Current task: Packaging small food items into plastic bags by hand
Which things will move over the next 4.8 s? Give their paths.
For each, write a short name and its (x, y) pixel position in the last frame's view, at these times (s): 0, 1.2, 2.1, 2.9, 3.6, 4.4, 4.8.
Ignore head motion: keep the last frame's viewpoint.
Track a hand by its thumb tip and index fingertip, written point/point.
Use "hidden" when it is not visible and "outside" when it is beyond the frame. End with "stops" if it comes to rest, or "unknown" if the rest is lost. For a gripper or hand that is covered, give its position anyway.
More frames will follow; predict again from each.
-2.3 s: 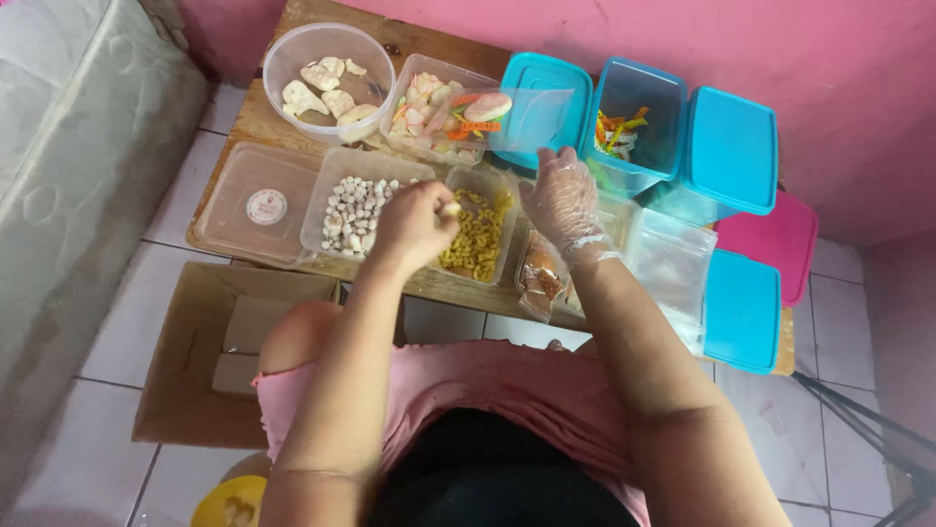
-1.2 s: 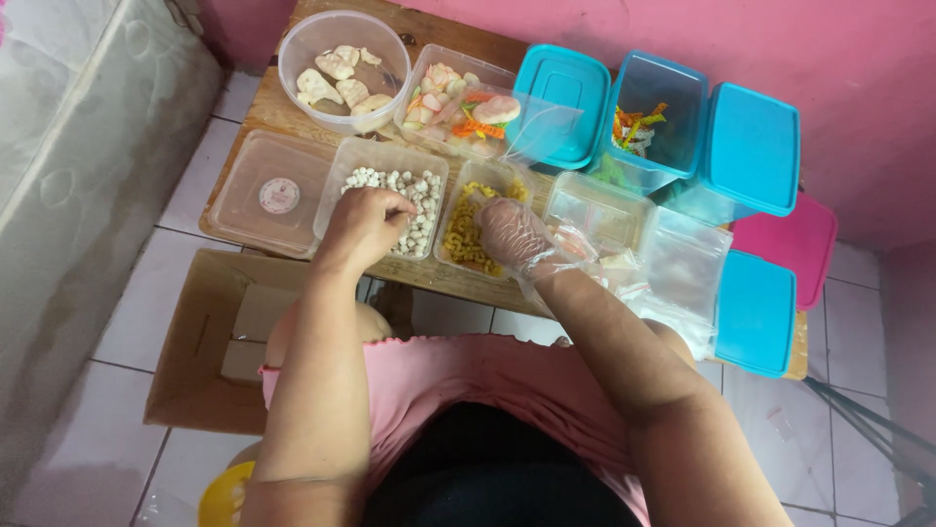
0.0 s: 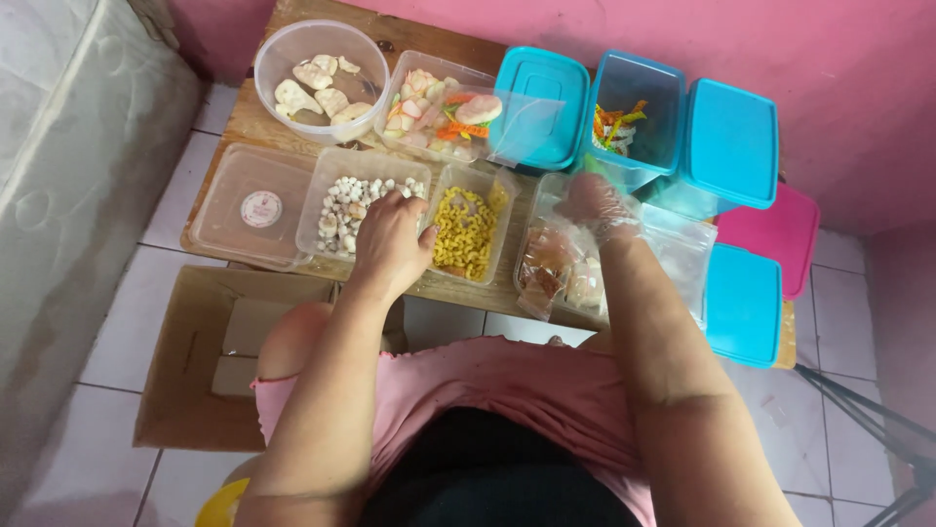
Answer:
small clear plastic bag for white snack balls: hidden (548, 199) (467, 207) (470, 236) (475, 229) stops
left hand: (430, 231)/(424, 211) (466, 222)/(460, 208) (443, 198)/(422, 178) (488, 259)/(466, 220) (481, 249)/(462, 230) (469, 248)/(455, 230) (470, 249)/(460, 230)
right hand: (559, 204)/(568, 200) (561, 196)/(555, 182) (495, 215)/(499, 217) (475, 245)/(480, 243) (470, 220)/(476, 225) (467, 239)/(469, 234) (461, 232)/(469, 230)

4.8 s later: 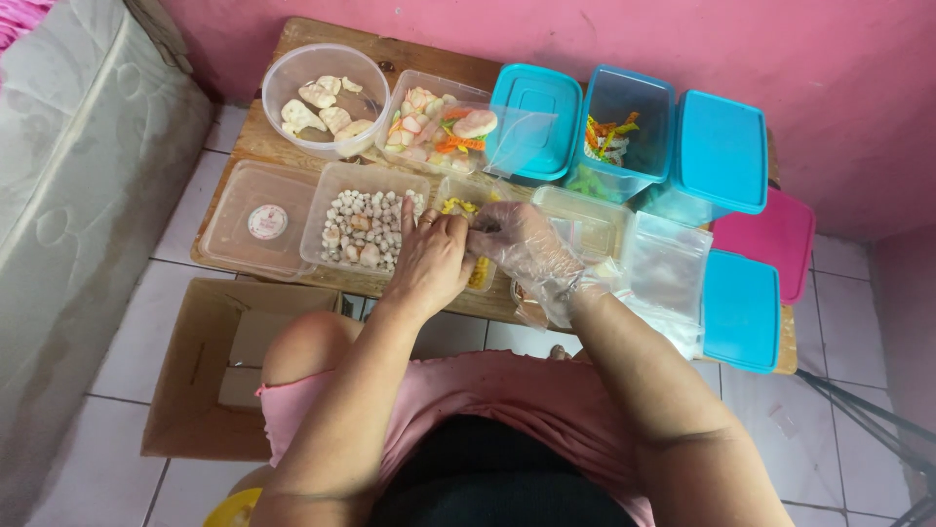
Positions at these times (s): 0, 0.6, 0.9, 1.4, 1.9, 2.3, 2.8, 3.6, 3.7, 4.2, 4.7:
small clear plastic bag for white snack balls: (472, 234) (455, 231) (441, 219) (311, 176) (331, 192) (333, 192) (338, 198) (358, 215) stops
left hand: (472, 257)/(462, 239) (471, 256)/(449, 233) (445, 235)/(439, 225) (341, 181)/(311, 158) (351, 205)/(323, 187) (346, 205)/(326, 191) (354, 204)/(328, 193) (363, 228)/(356, 216) (365, 228)/(357, 214) stops
right hand: (463, 241)/(470, 239) (464, 229)/(456, 219) (450, 217)/(448, 206) (382, 218)/(381, 222) (373, 221)/(380, 229) (382, 213)/(389, 226) (375, 218)/(369, 227) (354, 206)/(352, 192) (352, 201)/(352, 188) (352, 196)/(348, 191) (349, 209)/(348, 204)

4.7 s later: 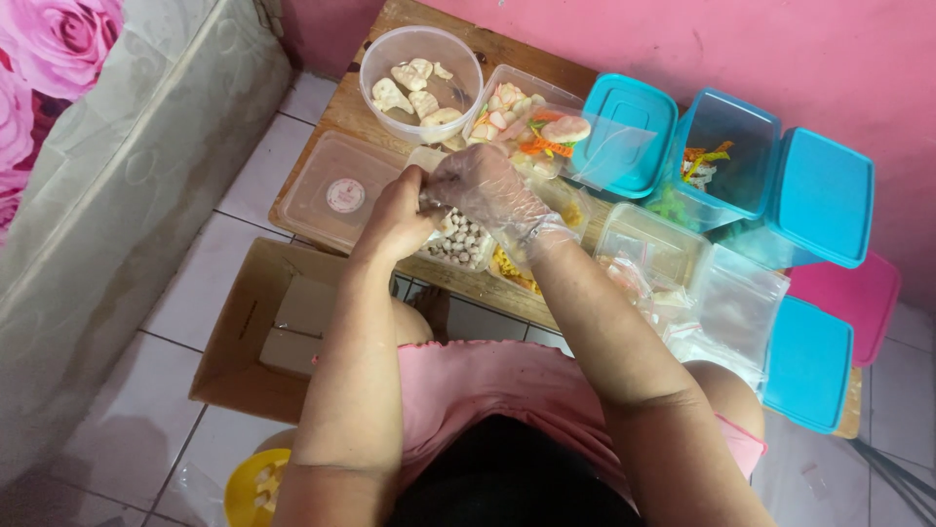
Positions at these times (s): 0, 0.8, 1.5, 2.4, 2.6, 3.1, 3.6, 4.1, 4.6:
small clear plastic bag for white snack balls: (434, 202) (406, 188) (415, 186) (421, 189) (423, 188) (445, 189) (443, 194) (443, 196) (460, 203)
left hand: (445, 214)/(432, 193) (406, 200)/(406, 175) (416, 203)/(416, 179) (426, 204)/(423, 183) (436, 204)/(427, 182) (446, 209)/(437, 180) (441, 207)/(441, 172) (449, 211)/(449, 191) (459, 206)/(461, 206)
right hand: (430, 194)/(428, 189) (422, 208)/(427, 205) (450, 196)/(448, 189) (433, 209)/(434, 210) (439, 207)/(430, 200) (436, 188)/(431, 178) (435, 195)/(429, 184) (441, 194)/(444, 186) (476, 181)/(480, 175)

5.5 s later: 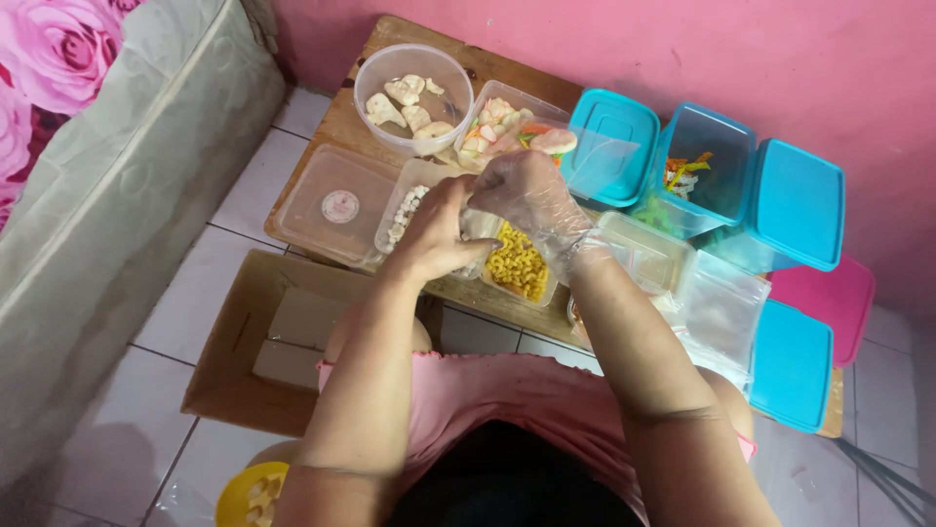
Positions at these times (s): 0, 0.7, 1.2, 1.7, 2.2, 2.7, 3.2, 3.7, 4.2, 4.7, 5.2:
small clear plastic bag for white snack balls: (477, 220) (417, 183) (420, 183) (437, 190) (438, 192) (427, 186) (433, 200) (443, 192) (440, 186) stops
left hand: (491, 243)/(480, 182) (437, 193)/(415, 177) (428, 194)/(410, 181) (435, 204)/(434, 187) (447, 205)/(438, 183) (435, 195)/(423, 179) (428, 211)/(418, 198) (446, 209)/(432, 197) (445, 200)/(436, 183) (452, 198)/(436, 182) (457, 200)/(439, 187)
right hand: (470, 200)/(480, 195) (455, 217)/(454, 210) (457, 204)/(461, 212) (447, 177)/(451, 166) (445, 173)/(433, 166) (440, 215)/(435, 211) (450, 194)/(452, 177) (442, 186)/(428, 163) (443, 184)/(432, 166) (437, 176)/(431, 165) (445, 175)/(444, 178)

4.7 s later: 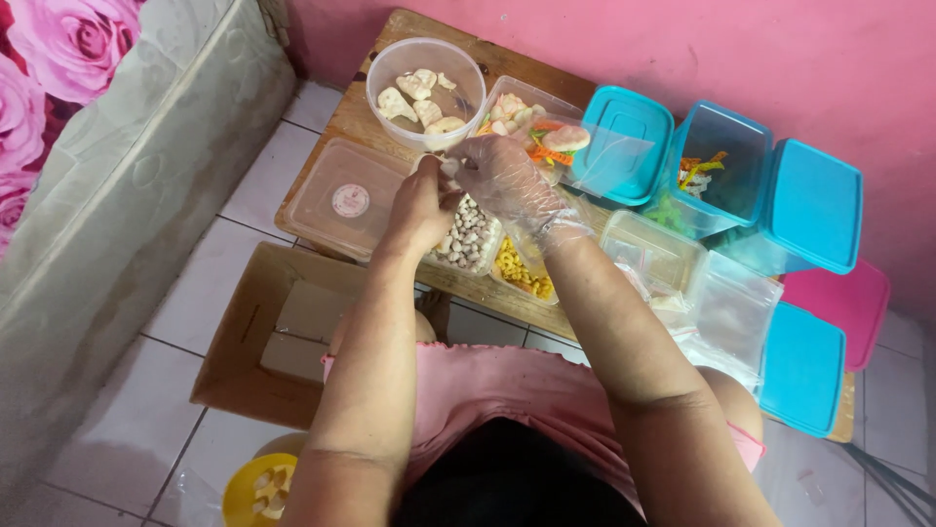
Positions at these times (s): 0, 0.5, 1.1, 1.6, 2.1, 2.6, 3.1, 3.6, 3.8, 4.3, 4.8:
small clear plastic bag for white snack balls: (450, 179) (452, 181) (450, 177) (437, 175) (437, 183) (443, 188) (454, 196) (455, 198) (457, 199) (468, 198) (494, 209)
left hand: (462, 195)/(447, 179) (467, 197)/(449, 184) (457, 191)/(441, 174) (441, 183)/(434, 166) (436, 192)/(433, 174) (442, 197)/(437, 181) (455, 206)/(448, 193) (465, 206)/(453, 190) (464, 209)/(453, 191) (476, 214)/(472, 194) (498, 224)/(506, 190)
right hand: (448, 173)/(441, 161) (455, 172)/(454, 175) (466, 163)/(465, 160) (458, 196)/(459, 200) (447, 200)/(453, 204) (442, 194)/(458, 195) (461, 179)/(456, 167) (454, 184)/(448, 182) (457, 190)/(450, 189) (474, 176)/(469, 167) (506, 195)/(502, 185)

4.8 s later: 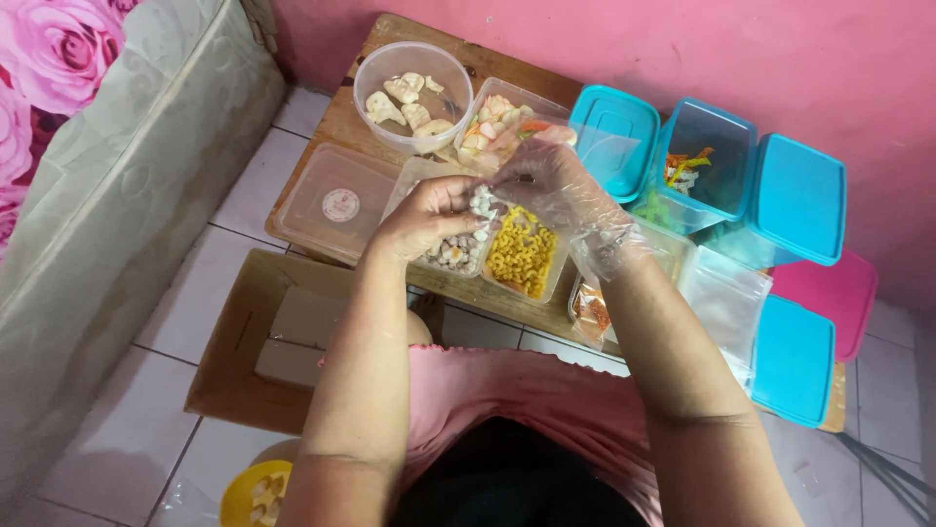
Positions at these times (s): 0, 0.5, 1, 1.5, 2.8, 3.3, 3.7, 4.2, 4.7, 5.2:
clear plastic bag of colorful crackers: (576, 146) (576, 146) (576, 146) (576, 146) (576, 146) (576, 146) (576, 146) (576, 146) (561, 146) (633, 124)
small clear plastic bag for white snack balls: (481, 208) (513, 235) (542, 252) (565, 259) (570, 263) (577, 264) (679, 223) hidden hidden hidden
left hand: (486, 223)/(493, 189) (521, 216)/(531, 210) (550, 237)/(558, 227) (571, 244)/(572, 233) (572, 253)/(573, 245) (576, 237)/(572, 243) (524, 208)/(514, 193) (537, 225)/(524, 193) (525, 221)/(513, 191) (547, 242)/(502, 132)
right hand: (493, 194)/(489, 184) (541, 223)/(539, 216) (567, 230)/(566, 220) (584, 235)/(580, 231) (582, 247)/(582, 243) (593, 247)/(596, 248) (687, 201)/(692, 201) (599, 180)/(601, 188) (586, 160)/(583, 164) (653, 128)/(648, 135)

